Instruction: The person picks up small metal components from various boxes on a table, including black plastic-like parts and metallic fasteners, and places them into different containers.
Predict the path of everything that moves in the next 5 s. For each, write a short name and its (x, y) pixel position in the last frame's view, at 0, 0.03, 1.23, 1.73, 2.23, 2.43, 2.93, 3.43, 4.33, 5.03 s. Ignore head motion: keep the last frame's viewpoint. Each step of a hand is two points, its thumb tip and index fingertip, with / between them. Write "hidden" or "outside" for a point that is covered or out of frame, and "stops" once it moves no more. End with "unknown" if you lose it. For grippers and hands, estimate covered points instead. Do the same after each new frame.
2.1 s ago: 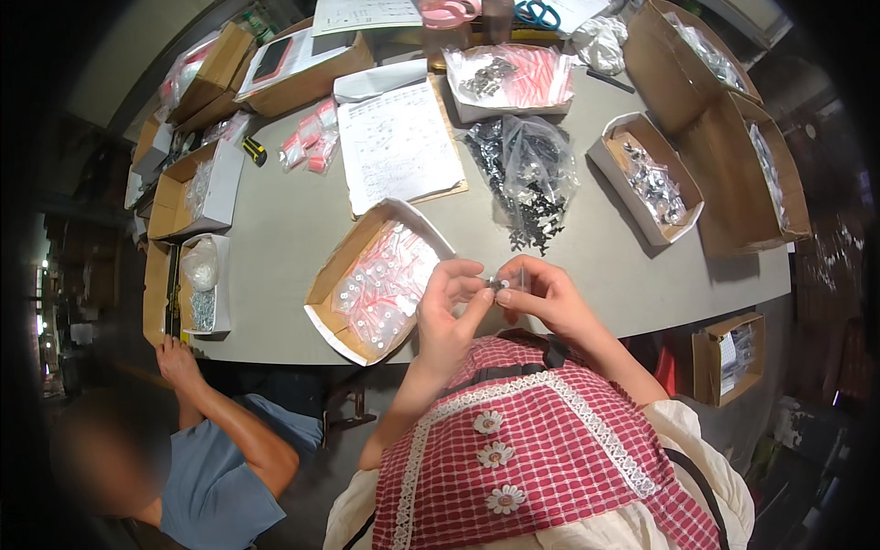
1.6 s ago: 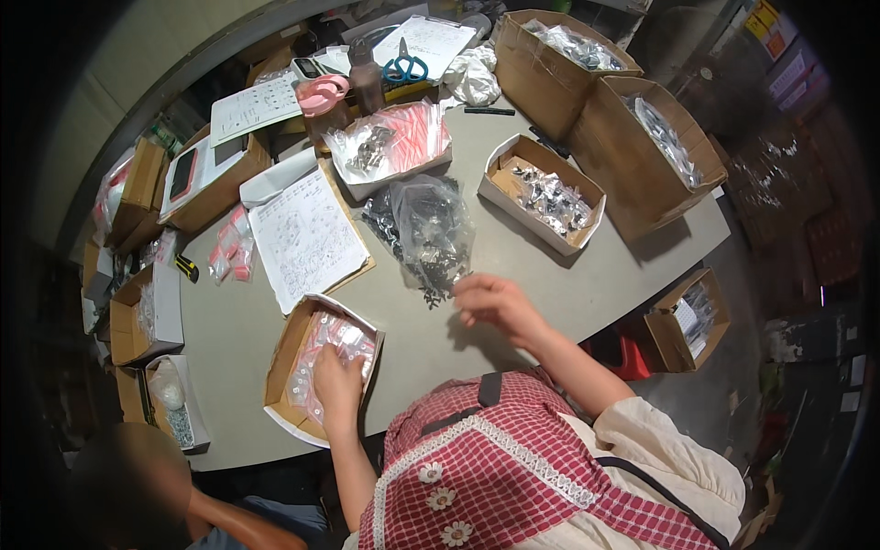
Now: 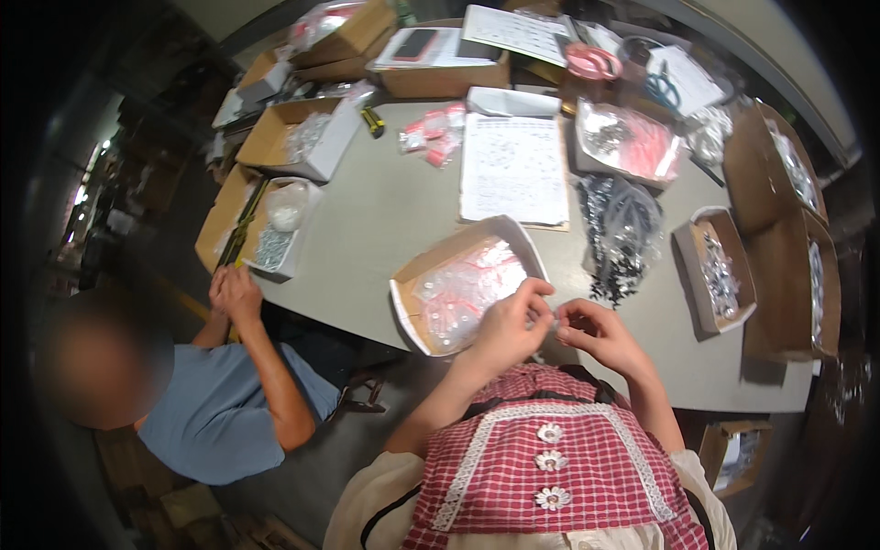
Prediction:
small clear zip bag of parts: (553, 323) (556, 318) hidden hidden (590, 315) (585, 309) (585, 311) (580, 303) hidden hidden
left hand: (552, 316)/(550, 293) (555, 318)/(554, 294) (588, 322)/(572, 337) (578, 323)/(573, 319) (588, 334)/(584, 306) (589, 326)/(575, 306) (598, 326)/(585, 317) (568, 295)/(566, 289) (586, 315)/(577, 308) (608, 332)/(574, 319)
right hand: (564, 328)/(562, 324) (566, 326)/(565, 323) (591, 324)/(605, 332) (601, 305)/(609, 315) (599, 305)/(607, 303) (601, 305)/(606, 304) (590, 326)/(609, 318) (606, 310)/(607, 307) (586, 324)/(587, 316) (618, 284)/(632, 272)

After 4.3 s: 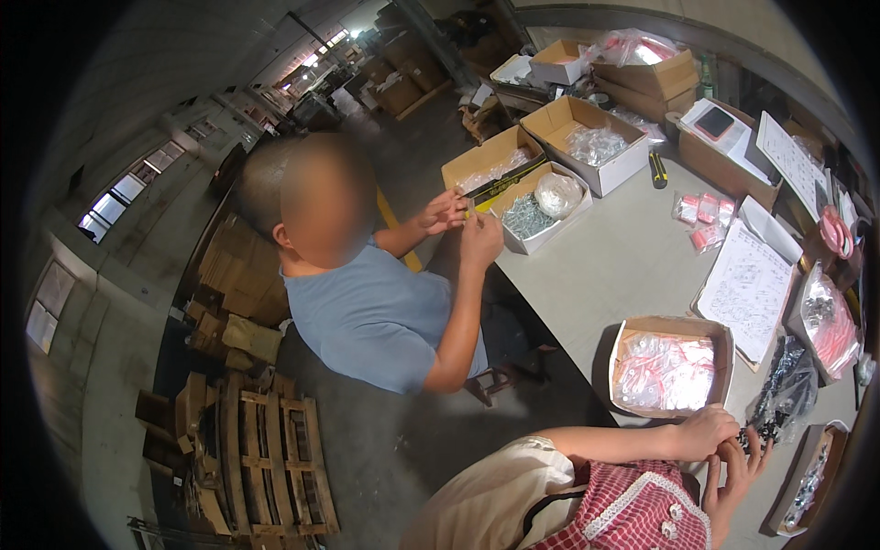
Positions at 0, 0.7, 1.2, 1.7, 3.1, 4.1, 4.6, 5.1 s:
small clear zip bag of parts: hidden hidden hidden (701, 450) (700, 466) (706, 466) (718, 459) (716, 462)
pinch of small black screws: hidden hidden hidden (739, 459) (711, 463) hidden hidden hidden
left hand: (723, 449)/(723, 438) (729, 473)/(715, 446) (721, 470)/(708, 453) (715, 469)/(704, 457) (707, 481)/(715, 477) (704, 489)/(716, 477) (719, 478)/(719, 463) (718, 456)/(716, 456)
right hand: (725, 456)/(729, 450) (751, 441)/(765, 439) (754, 455)/(749, 462) (760, 470)/(744, 454) (716, 478)/(718, 463) (714, 480)/(725, 458) (724, 472)/(733, 465) (723, 467)/(728, 461)

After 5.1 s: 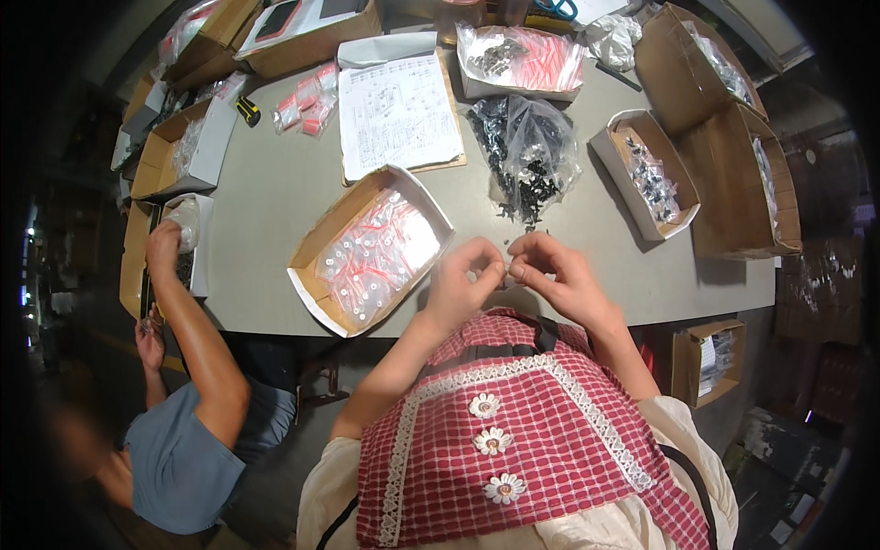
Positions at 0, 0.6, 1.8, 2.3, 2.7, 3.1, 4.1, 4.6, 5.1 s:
small clear zip bag of parts: hidden hidden (404, 222) (402, 232) (385, 242) (414, 236) (481, 265) (522, 263) (503, 252)
left hand: (500, 265)/(499, 266) (493, 260)/(491, 262) (405, 215)/(410, 227) (373, 226)/(395, 205) (365, 233)/(384, 218) (378, 226)/(390, 211) (472, 256)/(464, 255) (513, 262)/(510, 272) (502, 253)/(492, 256)
right hand: (516, 268)/(517, 257) (519, 269)/(522, 278) (531, 238)/(519, 228) (455, 240)/(446, 229) (440, 233)/(441, 233) (438, 235)/(442, 236) (492, 271)/(508, 279) (516, 272)/(530, 280) (508, 264)/(513, 253)

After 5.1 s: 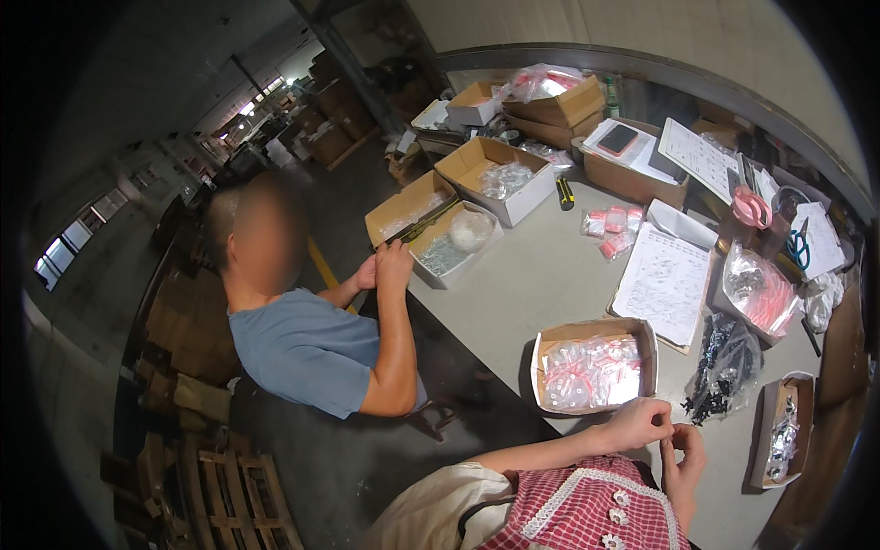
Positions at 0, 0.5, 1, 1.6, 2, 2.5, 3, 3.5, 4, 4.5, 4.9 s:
small clear zip bag of parts: (670, 429) (669, 435) (657, 438) (656, 448) (668, 438) (659, 440) (678, 434) (671, 418) hidden hidden hidden
left hand: (669, 429)/(661, 427) (668, 429)/(665, 428) (657, 433)/(659, 432) (661, 443)/(653, 441) (663, 443)/(669, 427) (666, 456)/(669, 439) (680, 423)/(682, 430) (664, 421)/(670, 401) (664, 434)/(660, 426) (675, 458)/(657, 438) (676, 449)/(657, 441)
right hand: (666, 439)/(674, 434) (669, 442)/(674, 439) (661, 442)/(667, 431) (662, 450)/(663, 451) (676, 440)/(682, 439) (671, 453)/(677, 444) (686, 441)/(689, 440) (694, 440)/(697, 432) (655, 444)/(661, 438) (689, 453)/(720, 432) (701, 420)/(708, 417)

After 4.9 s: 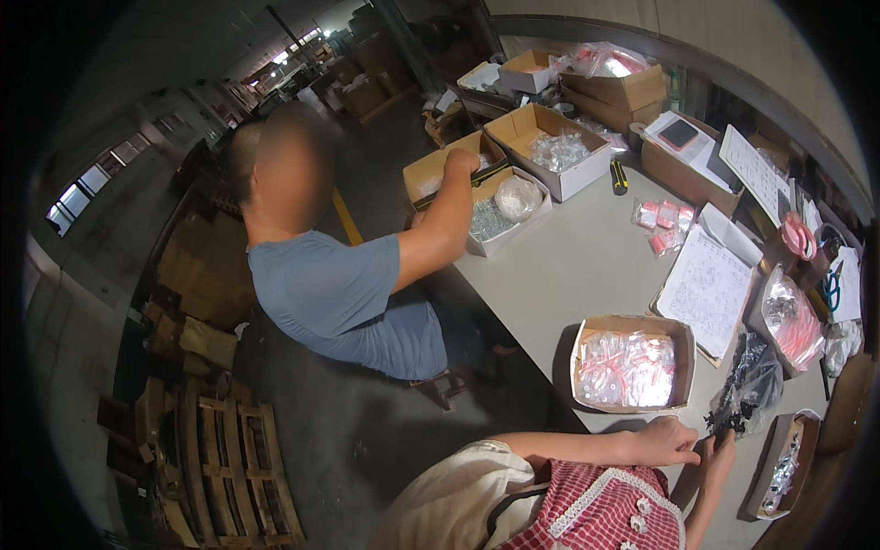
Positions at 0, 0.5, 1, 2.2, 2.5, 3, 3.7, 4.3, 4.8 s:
small clear zip bag of parts: hidden hidden (663, 445) (670, 454) (672, 457) (675, 467) (693, 446) (695, 451) (709, 452)
pinch of small black screws: hidden hidden (714, 450) (686, 450) (694, 450) hidden hidden hidden hidden
left hand: (694, 462)/(677, 450) (687, 460)/(666, 450) (677, 465)/(663, 452) (676, 470)/(681, 458) (675, 473)/(685, 461) (676, 485)/(678, 473) (693, 448)/(689, 444) (692, 450)/(689, 445) (695, 451)/(697, 448)
right hand: (715, 436)/(721, 435) (730, 449)/(722, 442) (736, 454)/(718, 441) (688, 463)/(693, 443) (693, 481)/(702, 431) (682, 470)/(685, 458) (693, 459)/(702, 448) (694, 456)/(693, 465) (723, 459)/(714, 466)

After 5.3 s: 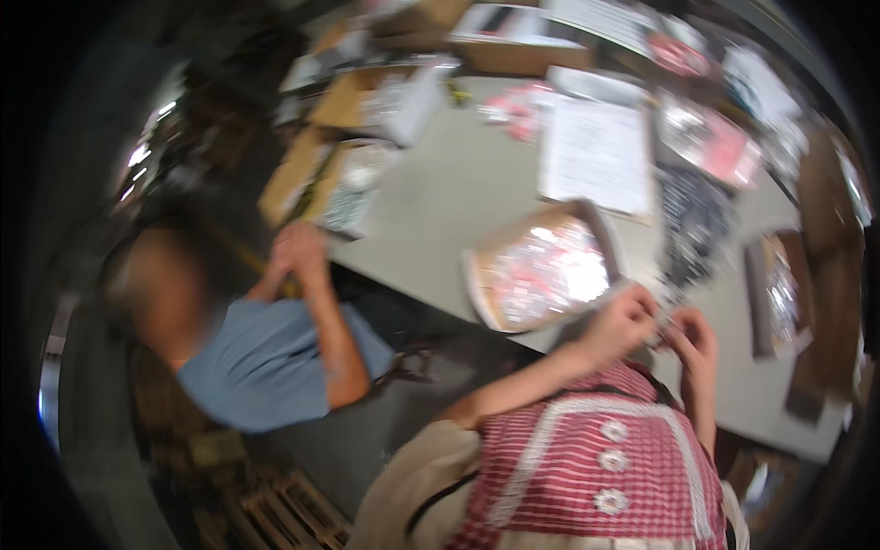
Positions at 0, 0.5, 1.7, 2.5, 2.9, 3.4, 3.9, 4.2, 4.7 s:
small clear zip bag of parts: hidden hidden (559, 251) (618, 290) (643, 312) (659, 319) stops
left hand: (654, 323)/(651, 316) (651, 324)/(648, 309) (558, 250)/(566, 252) (614, 281)/(613, 280) (640, 304)/(635, 297) (660, 321)/(643, 325) (659, 319)/(640, 321) (653, 321)/(640, 319) (656, 332)/(649, 334)
right hand: (669, 329)/(672, 320) (666, 340)/(671, 314) (658, 308)/(653, 288) (625, 288)/(624, 293) (647, 321)/(653, 323) (651, 326)/(659, 329) (665, 323)/(662, 335) (666, 322)/(668, 326) (668, 333)/(667, 337)

